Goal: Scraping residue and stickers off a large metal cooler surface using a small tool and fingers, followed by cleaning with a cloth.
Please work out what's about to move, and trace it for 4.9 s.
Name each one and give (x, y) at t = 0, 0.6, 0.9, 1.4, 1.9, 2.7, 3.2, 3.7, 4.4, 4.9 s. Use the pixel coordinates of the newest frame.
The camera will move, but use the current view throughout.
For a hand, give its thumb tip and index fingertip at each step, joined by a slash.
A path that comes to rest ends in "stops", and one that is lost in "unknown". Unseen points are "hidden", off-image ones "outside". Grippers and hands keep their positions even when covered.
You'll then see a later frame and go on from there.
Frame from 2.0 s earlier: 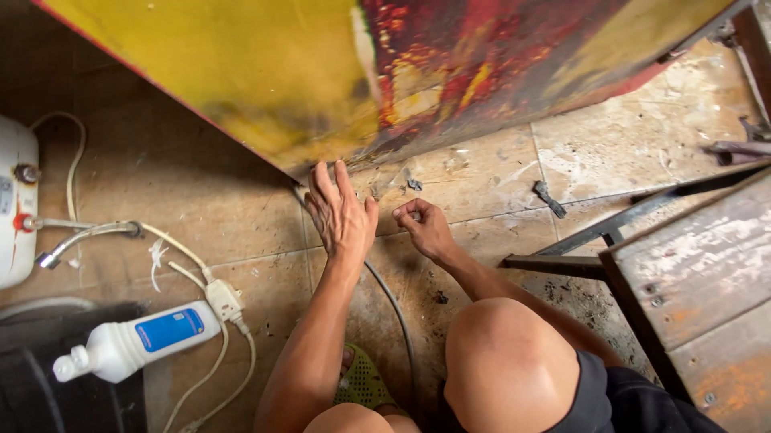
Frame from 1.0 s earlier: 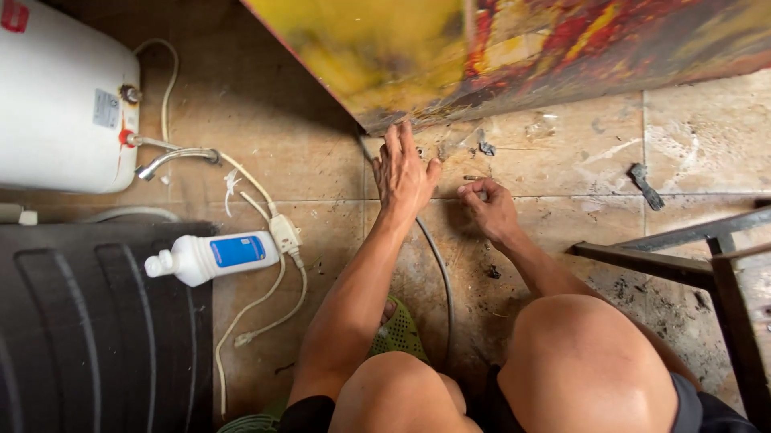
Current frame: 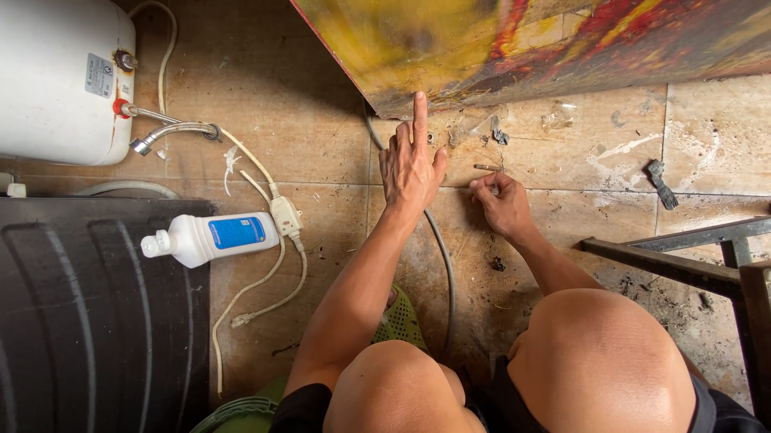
left hand: (439, 149)/(418, 93) (441, 177)/(429, 143) (431, 164)/(415, 144) (493, 139)/(490, 94) (509, 114)/(471, 99) (437, 179)/(424, 156) (476, 224)/(469, 214) stops
right hand: (471, 180)/(473, 186) (482, 174)/(476, 188) (516, 147)/(507, 184) (501, 57)/(475, 62) (489, 90)/(471, 150) outside outside outside outside outside

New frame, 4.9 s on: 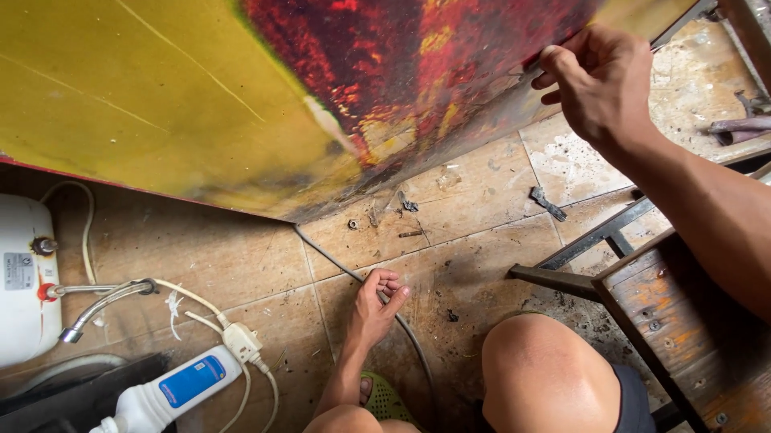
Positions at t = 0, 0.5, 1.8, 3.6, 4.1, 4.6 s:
white spray bottle with blue label: (175, 391) (175, 391) (175, 391) (175, 391) (175, 391) (172, 375)
small scraper blade: (531, 65) (528, 66) (502, 89) hidden hidden hidden
left hand: (406, 290)/(398, 280) (412, 289)/(405, 282) (450, 207)/(466, 155) (326, 252)/(306, 237) (323, 262)/(307, 258) (175, 362)/(169, 371)
right hand: (551, 44)/(547, 69) (548, 50)/(537, 72) (503, 91)/(506, 119) unknown

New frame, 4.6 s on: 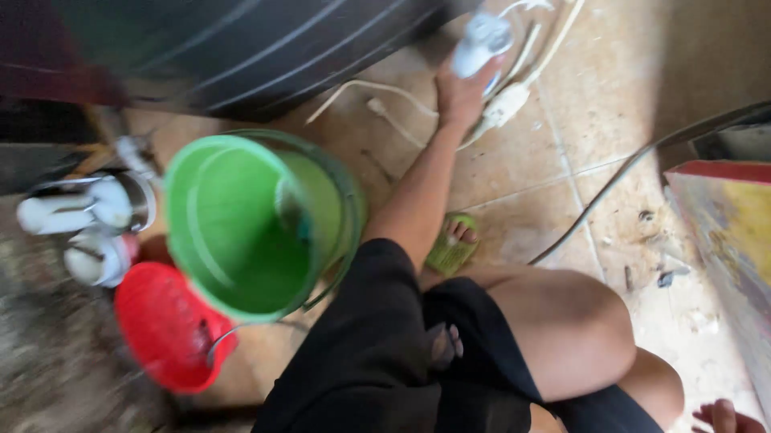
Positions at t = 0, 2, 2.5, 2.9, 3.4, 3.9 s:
white spray bottle with blue label: (479, 51) hidden outside outside outside outside
teal cloth: (301, 229) (207, 251) (113, 325) (68, 342) (15, 336) outside
right hand: (710, 392)/(705, 403) (215, 236)/(237, 231) (178, 295)/(173, 276) (147, 302)/(134, 291) (104, 289)/(93, 284) (79, 278)/(66, 271)

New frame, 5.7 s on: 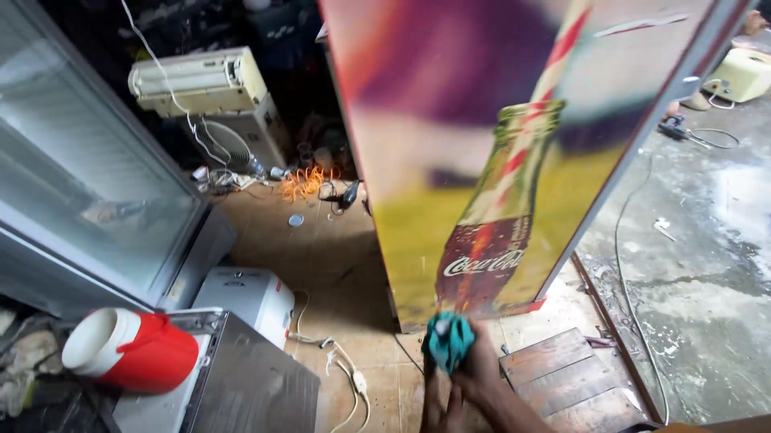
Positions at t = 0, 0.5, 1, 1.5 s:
teal cloth: (448, 340) (490, 174) (424, 67) outside
right hand: (467, 321)/(438, 318) (505, 158)/(491, 171) (615, 67)/(615, 83) outside

